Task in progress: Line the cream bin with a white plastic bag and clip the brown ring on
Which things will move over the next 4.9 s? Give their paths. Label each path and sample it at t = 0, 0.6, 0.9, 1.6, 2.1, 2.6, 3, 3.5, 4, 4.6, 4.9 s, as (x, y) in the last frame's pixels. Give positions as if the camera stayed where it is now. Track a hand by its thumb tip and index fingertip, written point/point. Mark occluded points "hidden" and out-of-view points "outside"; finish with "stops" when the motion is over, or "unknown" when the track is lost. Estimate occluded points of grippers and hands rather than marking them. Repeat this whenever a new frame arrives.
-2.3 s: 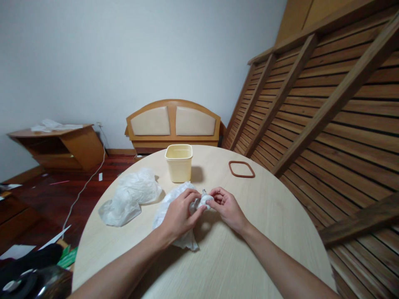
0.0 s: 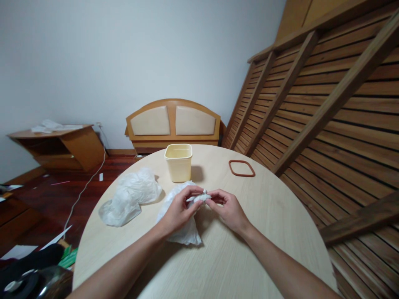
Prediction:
knotted full white plastic bag: (180, 214) (181, 215) (181, 215) (206, 204) (212, 209) (218, 204) (234, 201) (267, 190) (273, 194) stops
empty white plastic bag: (130, 197) (130, 197) (130, 197) (130, 197) (130, 197) (130, 197) (130, 197) (130, 197) (130, 197) (134, 198) (167, 206)
left hand: (203, 201)/(203, 193) (202, 204)/(200, 201) (203, 205)/(200, 202) (206, 225)/(202, 194) (209, 223)/(206, 193) (208, 220)/(213, 202) (198, 210)/(201, 196) (197, 212)/(199, 201) (182, 191)/(183, 185) (164, 195)/(163, 187) (195, 214)/(196, 199)
right hand: (204, 201)/(204, 197) (206, 198)/(205, 199) (209, 196)/(208, 196) (229, 195)/(221, 193) (206, 233)/(202, 190) (209, 205)/(212, 185) (223, 202)/(223, 189) (258, 189)/(254, 183) (242, 185)/(238, 180) (219, 195)/(217, 190) (215, 195)/(211, 189)

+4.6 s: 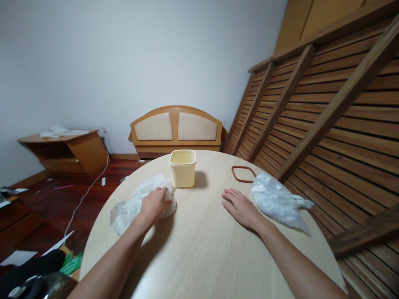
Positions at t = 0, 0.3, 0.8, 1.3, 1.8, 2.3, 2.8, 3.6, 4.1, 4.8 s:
empty white plastic bag: (140, 203) (173, 212) (195, 215) (213, 203) (213, 196) (209, 197) (213, 199) (200, 196) (208, 194) (214, 198)
left hand: (169, 200)/(168, 193) (200, 220)/(201, 205) (187, 195)/(188, 196) (190, 225)/(197, 204) (195, 196)/(193, 199) (188, 189)/(185, 191) (203, 208)/(208, 195) (178, 183)/(176, 183) (200, 206)/(200, 188) (178, 179)/(178, 178)
right hand: (223, 202)/(221, 196) (220, 202)/(216, 196) (213, 228)/(207, 208) (237, 192)/(228, 186) (217, 218)/(214, 205) (234, 189)/(231, 189) (222, 201)/(215, 197) (233, 201)/(223, 189) (236, 195)/(234, 186) (249, 187)/(242, 177)

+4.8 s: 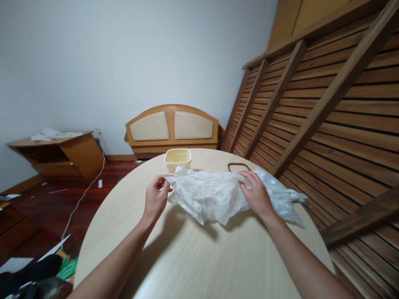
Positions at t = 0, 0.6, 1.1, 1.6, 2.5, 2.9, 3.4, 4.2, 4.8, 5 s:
empty white plastic bag: (208, 195) (203, 211) (198, 200) (201, 197) (190, 188) (197, 184) (213, 187) (208, 202) (207, 206) (207, 203)
left hand: (172, 178)/(173, 177) (185, 199)/(179, 175) (176, 189)/(179, 176) (192, 221)/(202, 218) (169, 183)/(167, 180) (159, 183)/(160, 177) (205, 220)/(207, 199) (196, 220)/(195, 188) (192, 223)/(200, 203) (181, 209)/(202, 197)
right hand: (243, 183)/(236, 174) (213, 223)/(210, 188) (234, 186)/(231, 187) (229, 187)/(224, 179) (216, 194)/(215, 194) (247, 177)/(244, 178) (251, 180)/(244, 172) (223, 220)/(226, 200) (220, 227)/(210, 194) (227, 216)/(218, 192)

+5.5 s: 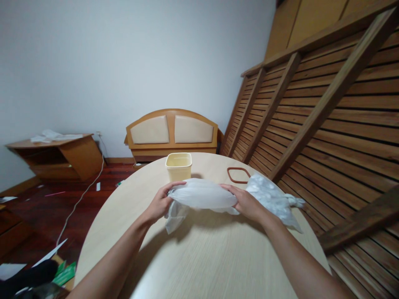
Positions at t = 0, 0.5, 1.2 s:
empty white plastic bag: (201, 197) (171, 151) (168, 159)
left hand: (180, 196)/(185, 186) (153, 147)/(151, 138) (160, 150)/(158, 145)
right hand: (231, 202)/(218, 187) (207, 157)/(196, 153) (188, 170)/(186, 171)

